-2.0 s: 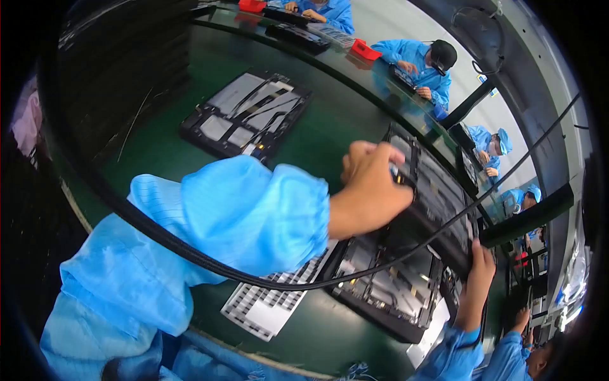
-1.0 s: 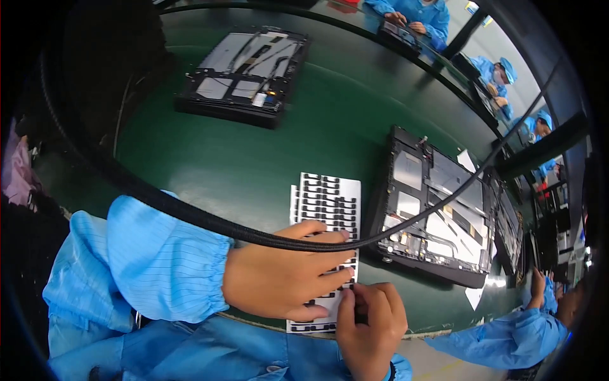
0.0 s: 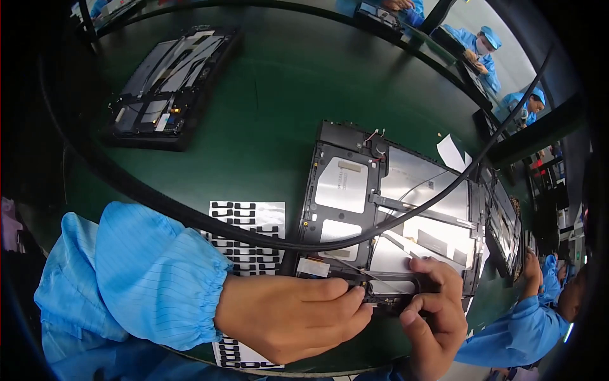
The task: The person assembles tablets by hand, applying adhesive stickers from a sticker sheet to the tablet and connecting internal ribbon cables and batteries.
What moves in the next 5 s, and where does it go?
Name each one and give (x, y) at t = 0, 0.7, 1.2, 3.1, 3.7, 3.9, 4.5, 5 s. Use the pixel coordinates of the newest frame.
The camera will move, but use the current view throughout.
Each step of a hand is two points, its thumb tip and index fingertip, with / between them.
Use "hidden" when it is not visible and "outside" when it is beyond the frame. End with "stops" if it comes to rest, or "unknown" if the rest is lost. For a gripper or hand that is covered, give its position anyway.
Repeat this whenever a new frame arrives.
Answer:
open black tablet chassis: (390, 214) (390, 212) (391, 214) (404, 232) (404, 232) (401, 225) stops
white sheet of black stickers: (247, 271) (247, 271) (247, 271) (250, 293) (258, 300) stops
left hand: (323, 334)/(348, 314) (339, 325)/(362, 312) (347, 321)/(369, 310) (233, 318)/(254, 309) (271, 337)/(304, 328) (375, 339)/(401, 327) (408, 336)/(433, 308) (415, 338)/(436, 313)
right hand: (407, 312)/(409, 307) (407, 315)/(413, 307) (397, 313)/(408, 307) (255, 331)/(265, 338) (432, 334)/(435, 333) (458, 316)/(456, 316) (451, 315)/(452, 312) (452, 313)/(461, 303)

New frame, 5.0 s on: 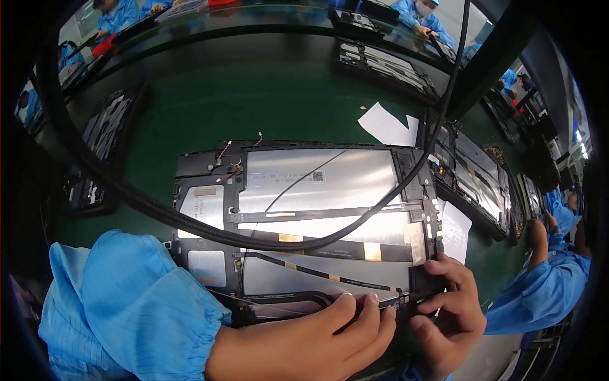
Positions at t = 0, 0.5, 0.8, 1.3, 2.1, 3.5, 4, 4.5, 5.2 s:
open black tablet chassis: (306, 227) (306, 229) (312, 232) (312, 232) (92, 132) (109, 151) (97, 145) stops
open black tablet chassis: (385, 67) (385, 67) (385, 67) (385, 67) (385, 67) (385, 67) (267, 54) (269, 57) (342, 45)
left hand: (359, 356)/(384, 324) (355, 357)/(380, 324) outside/(354, 360) (193, 256)/(174, 190) (93, 215)/(66, 193) (84, 142)/(90, 117) (214, 84)/(214, 79) (248, 86)/(217, 56) (284, 111)/(206, 43)
right hand: (415, 317)/(424, 304) (409, 315)/(415, 310) outside (470, 304)/(482, 279) (179, 2)/(189, 18) (127, 109)/(156, 92) (340, 95)/(348, 77) (315, 74)/(330, 66) (471, 70)/(453, 83)

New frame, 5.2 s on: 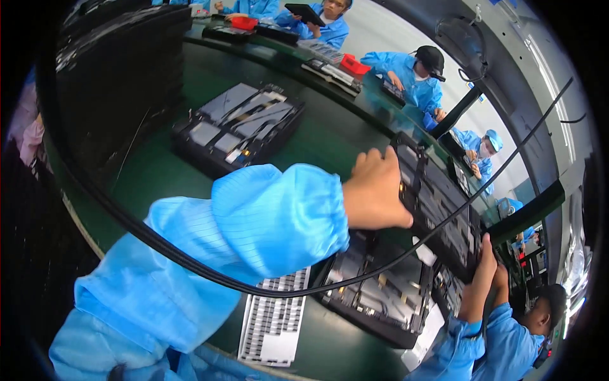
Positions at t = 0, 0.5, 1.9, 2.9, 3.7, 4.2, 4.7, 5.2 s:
open black tablet chassis: (438, 205) (383, 284) (383, 267) (381, 267) (386, 276) stops
left hand: (402, 222)/(380, 150) (288, 310)/(314, 266) (321, 326)/(338, 321) (341, 334)/(357, 325) (289, 339)/(307, 335) (253, 327)/(285, 316) (263, 332)/(291, 318) (265, 330)/(294, 316)
right hand: (485, 235)/(472, 238) (440, 322)/(439, 321) (387, 330)/(388, 327) (378, 332)/(387, 325) (355, 350)/(361, 345) (286, 333)/(291, 338) (343, 358)/(348, 356) (294, 340)/(301, 339)

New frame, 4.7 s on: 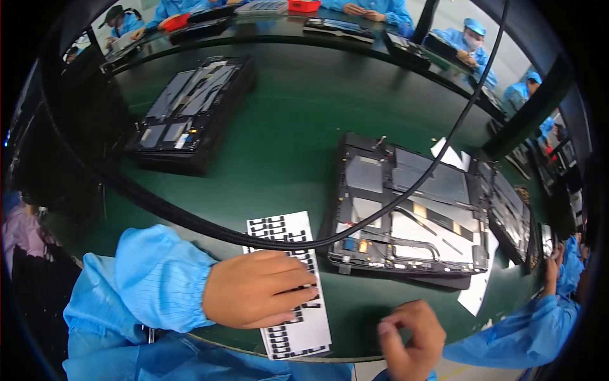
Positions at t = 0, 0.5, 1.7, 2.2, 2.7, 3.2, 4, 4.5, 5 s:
open black tablet chassis: (411, 207) (411, 207) (420, 204) (416, 202) (424, 204) (428, 213) (198, 90) (192, 107) (181, 96)
white sheet of black stickers: (290, 284) (285, 283) (251, 284) stops
left hand: (287, 316)/(311, 292) (290, 312)/(314, 288) (440, 313)/(450, 282) (443, 303)/(453, 274) (433, 303)/(449, 278) (331, 252)/(340, 216) (168, 156)/(155, 136) (145, 121)/(144, 111) (238, 258)/(245, 248)
right hand: (383, 325)/(388, 321) (320, 317)/(325, 315) (466, 276)/(465, 274) (460, 283)/(468, 269) (464, 278)/(470, 273) (479, 262)/(486, 246) (270, 26)/(277, 29) (219, 61)/(253, 57) (370, 289)/(370, 288)

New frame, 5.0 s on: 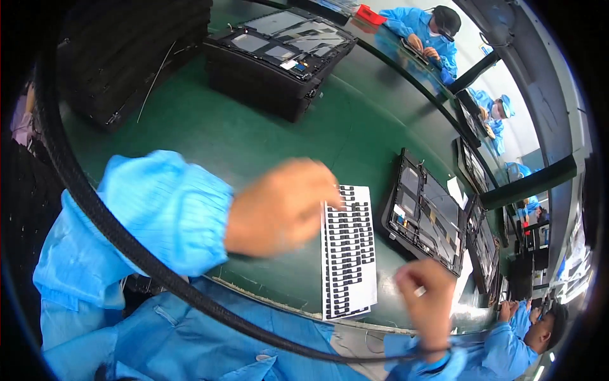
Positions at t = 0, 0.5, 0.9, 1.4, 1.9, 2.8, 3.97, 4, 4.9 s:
white sheet of black stickers: (348, 251) (345, 251) (340, 250) (328, 243) (328, 243) (328, 243) (337, 245) (337, 245) (369, 286)
left hand: (311, 213)/(330, 205) (331, 275)/(357, 257) (330, 277)/(356, 257) (382, 271)/(399, 259) (385, 268)/(394, 259) (393, 272)/(406, 262) (321, 264)/(351, 259) (321, 263)/(351, 258) (416, 277)/(430, 269)
right hand: (405, 270)/(405, 269) (349, 284)/(357, 283) (349, 288)/(355, 288) (431, 266)/(429, 265) (428, 264)/(427, 260) (424, 267)/(429, 263) (340, 280)/(347, 278) (339, 279)/(346, 276) (450, 284)/(451, 283)

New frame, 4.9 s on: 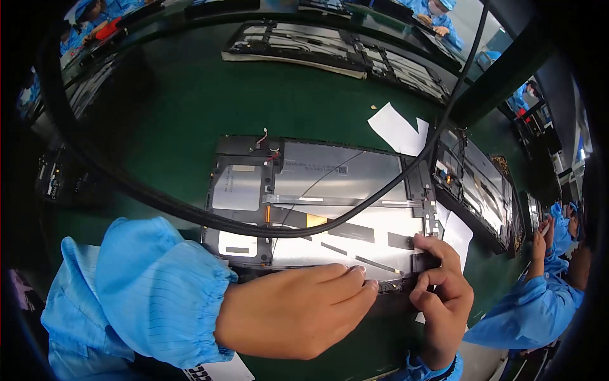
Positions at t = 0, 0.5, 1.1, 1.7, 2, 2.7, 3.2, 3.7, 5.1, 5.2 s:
open black tablet chassis: (322, 211) (319, 215) (323, 216) (326, 218) (328, 224) (55, 128) (58, 135) stops
open black tablet chassis: (295, 46) (295, 46) (295, 46) (295, 46) (295, 46) (295, 46) (295, 46) (295, 46) (230, 43) (234, 43)
left hand: (330, 321)/(359, 299) (335, 328)/(362, 304) (347, 322)/(371, 304) (330, 321)/(368, 303) (251, 236)/(232, 177) (66, 204)/(46, 179) (36, 145)/(51, 129) (51, 144)/(53, 110) (199, 36)/(174, 47) (198, 33)/(178, 45)
right hand: (416, 299)/(419, 294) (413, 303)/(415, 298) (410, 305)/(417, 297) (415, 291)/(423, 283) (410, 275)/(435, 248) outside/(178, 10) (144, 57)/(174, 53) (202, 63)/(222, 48) (297, 42)/(324, 48) (297, 44)/(324, 51)

